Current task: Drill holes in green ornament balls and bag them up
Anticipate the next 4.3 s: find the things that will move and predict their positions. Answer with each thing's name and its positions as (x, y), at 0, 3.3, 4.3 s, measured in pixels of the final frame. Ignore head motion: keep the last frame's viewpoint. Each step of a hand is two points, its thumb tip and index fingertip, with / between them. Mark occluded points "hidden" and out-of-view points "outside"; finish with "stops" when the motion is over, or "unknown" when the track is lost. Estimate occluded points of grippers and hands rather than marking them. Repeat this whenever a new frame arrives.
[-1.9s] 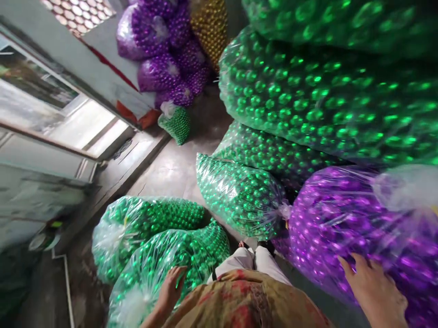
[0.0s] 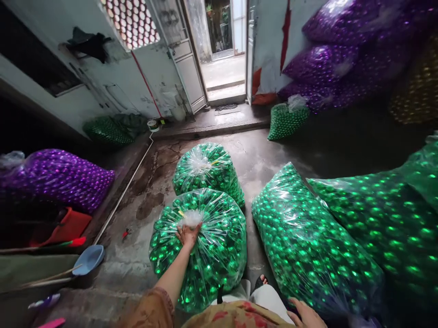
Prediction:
clear bag of green ornament balls: (200, 246) (171, 234) (175, 221)
left hand: (201, 223)/(192, 227) (125, 174)/(125, 176) (193, 168)/(198, 159)
right hand: (292, 309)/(287, 301) (168, 228)/(177, 227) (186, 208)/(194, 211)

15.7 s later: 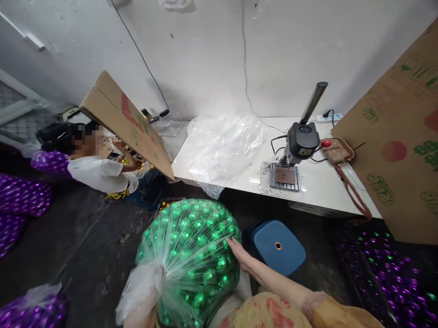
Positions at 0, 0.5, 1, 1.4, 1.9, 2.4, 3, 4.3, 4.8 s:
clear bag of green ornament balls: (188, 260) (194, 219) (198, 215) (196, 213) (195, 216) (190, 213) (191, 215) (191, 219) (191, 220)
right hand: (226, 233)/(229, 233) (228, 212)/(228, 212) (187, 215)/(186, 214) (193, 214)/(192, 217) (183, 220)/(184, 222) (183, 214)/(188, 222) (187, 213)/(192, 220) (185, 210)/(190, 218) (186, 218)/(192, 223)

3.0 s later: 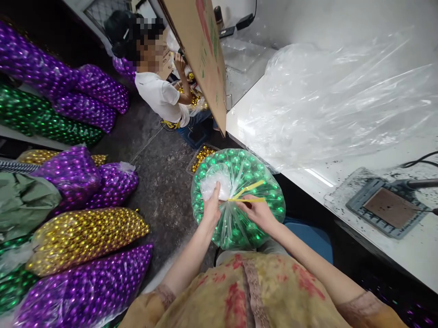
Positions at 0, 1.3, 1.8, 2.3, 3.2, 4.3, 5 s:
yellow tie strip: (238, 197) (235, 200) (234, 195) (230, 207) (234, 204) (227, 205) (226, 203)
left hand: (219, 181)/(217, 181) (222, 193)/(220, 192) (222, 192)/(221, 190) (226, 196)/(221, 192) (227, 199)/(220, 193) stops
right hand: (238, 198)/(238, 205) (234, 189)/(235, 197) (232, 199)/(236, 203) (234, 212)/(233, 210) (233, 211)/(233, 212) (230, 215)/(230, 213) (230, 212)/(229, 213)

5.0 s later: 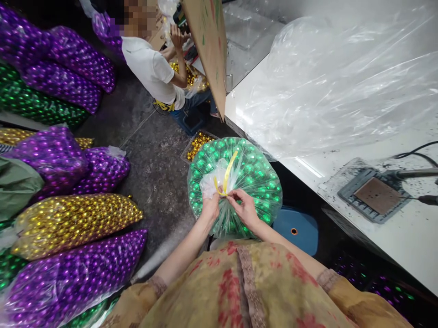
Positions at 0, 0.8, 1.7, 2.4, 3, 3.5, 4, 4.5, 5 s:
yellow tie strip: (224, 189) (232, 189) (236, 189) (236, 195) (236, 193) (232, 194) stops
left hand: (223, 186)/(215, 179) (223, 186)/(215, 180) (232, 198)/(238, 190) (229, 203)/(224, 194) (227, 205)/(223, 200) (230, 209)/(225, 202) (227, 206)/(224, 195) (224, 205)/(226, 198) (225, 208)/(230, 201)
right hand: (228, 197)/(227, 199) (231, 196)/(230, 197) (234, 195)/(235, 195) (249, 190)/(248, 192) (234, 201)/(231, 201) stops

